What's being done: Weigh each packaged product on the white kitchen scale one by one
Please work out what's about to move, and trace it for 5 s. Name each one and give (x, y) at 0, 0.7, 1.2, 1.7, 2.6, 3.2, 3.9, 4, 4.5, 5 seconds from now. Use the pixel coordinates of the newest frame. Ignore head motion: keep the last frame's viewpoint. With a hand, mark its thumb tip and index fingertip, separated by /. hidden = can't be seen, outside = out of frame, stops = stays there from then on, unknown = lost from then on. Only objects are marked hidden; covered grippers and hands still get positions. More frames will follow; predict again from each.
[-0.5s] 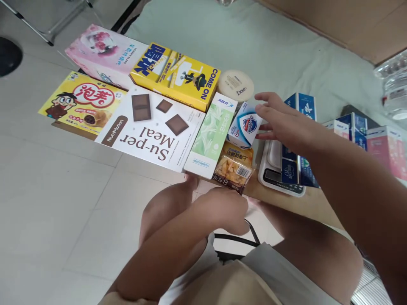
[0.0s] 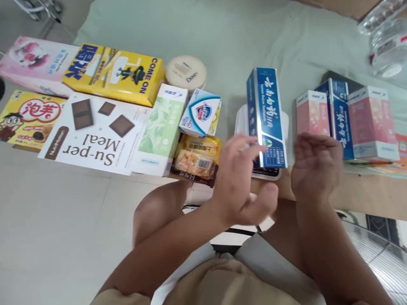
blue Yunnan Baiyao toothpaste box: (267, 119) (290, 120) (288, 118) (245, 121) (230, 114) stops
blue Yunnan Baiyao toothpaste box: (339, 119) (339, 119) (339, 119) (339, 119) (339, 119) (339, 119) (344, 136) (350, 137) (368, 105) (302, 126)
left hand: (279, 189)/(268, 156) (303, 161)/(273, 130) (298, 183)/(288, 137) (265, 179)/(244, 137) (286, 202)/(290, 195) (373, 197)/(374, 187) (363, 210)/(360, 167) (368, 218)/(369, 168) (369, 225)/(383, 169) (313, 196)/(307, 149)
right hand: (311, 149)/(311, 139) (304, 168)/(314, 142) (273, 167)/(283, 143) (238, 165)/(235, 145) (255, 168)/(243, 149) (327, 165)/(333, 146) (331, 170)/(344, 152) (339, 172)/(350, 152) (340, 170)/(381, 145) (287, 175)/(301, 151)

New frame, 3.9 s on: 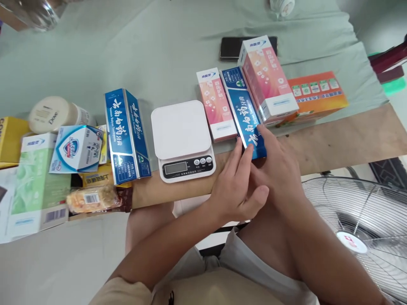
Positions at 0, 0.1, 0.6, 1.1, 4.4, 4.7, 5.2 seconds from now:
blue Yunnan Baiyao toothpaste box: (244, 113) (245, 113) (200, 90) (177, 128) (103, 134) stops
left hand: (265, 192)/(253, 145) (267, 201)/(253, 146) (233, 222)/(209, 164) (190, 204)/(167, 158) (103, 245)/(91, 210) (181, 201)/(176, 164) (232, 170)/(229, 139)
right hand: (244, 153)/(255, 127) (248, 154)/(256, 127) (205, 167)/(221, 129) (178, 186)/(182, 155) unknown

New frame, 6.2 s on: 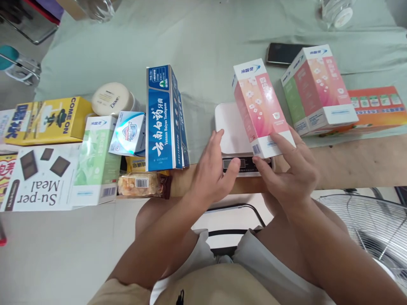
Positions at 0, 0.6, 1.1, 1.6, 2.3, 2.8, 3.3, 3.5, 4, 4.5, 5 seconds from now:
pink toothpaste box: (262, 108) (272, 118) (258, 114) (201, 129) (196, 130) stops
pink toothpaste box: (324, 86) (324, 86) (324, 86) (324, 86) (324, 86) (324, 86) (326, 81) (342, 80) (270, 111) (266, 114) (204, 118)
left hand: (239, 160)/(224, 130) (268, 168)/(259, 133) (260, 179)/(255, 136) unknown
right hand: (255, 155)/(265, 136) (274, 160)/(288, 134) (243, 160)/(249, 135) (198, 162)/(197, 144) (203, 164)/(201, 146) (307, 132)/(327, 115) (316, 121)/(330, 106) (321, 131)/(336, 117) (262, 150)/(274, 140) (254, 154)/(262, 134) (209, 159)/(204, 143)

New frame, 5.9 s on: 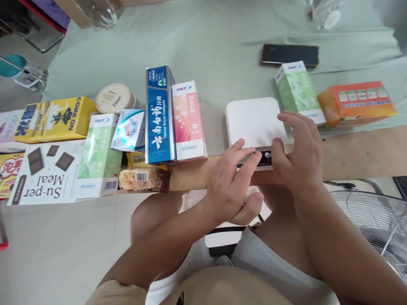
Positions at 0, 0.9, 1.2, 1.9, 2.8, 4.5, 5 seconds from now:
green toothpaste box: (300, 93) (309, 102) (304, 103) (291, 96) (221, 121) (210, 121) (210, 121)
orange soap pack: (358, 103) (358, 103) (358, 103) (358, 103) (358, 103) (352, 95) (345, 76)
left hand: (264, 201)/(265, 155) (335, 154)/(303, 140) (281, 150)/(255, 127) (291, 158)/(284, 115) (236, 198)/(223, 159) (359, 100)/(353, 102) (359, 114)/(366, 77)
right hand: (276, 140)/(271, 117) (296, 138)/(307, 136) (284, 138)/(299, 114) (274, 148)/(281, 122) (229, 150)/(223, 140) unknown

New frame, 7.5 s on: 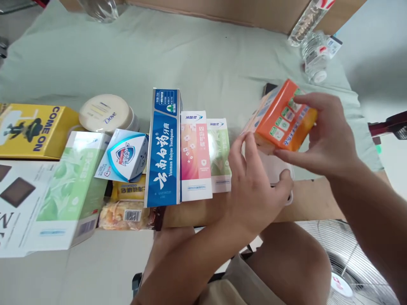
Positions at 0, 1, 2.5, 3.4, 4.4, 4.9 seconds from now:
orange soap pack: (281, 117) (242, 110) hidden (304, 156) outside outside
left hand: (285, 169)/(258, 131) (275, 164)/(248, 133) (283, 166)/(265, 133) (301, 170)/(285, 141) outside outside

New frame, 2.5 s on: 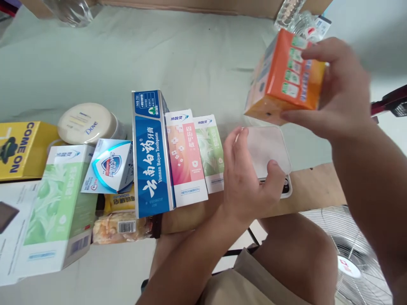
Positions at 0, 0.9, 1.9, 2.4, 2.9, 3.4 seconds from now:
orange soap pack: hidden (298, 147) outside outside outside hidden
left hand: (276, 161)/(254, 128) (295, 162)/(277, 133) outside outside outside (333, 238)/(347, 233)

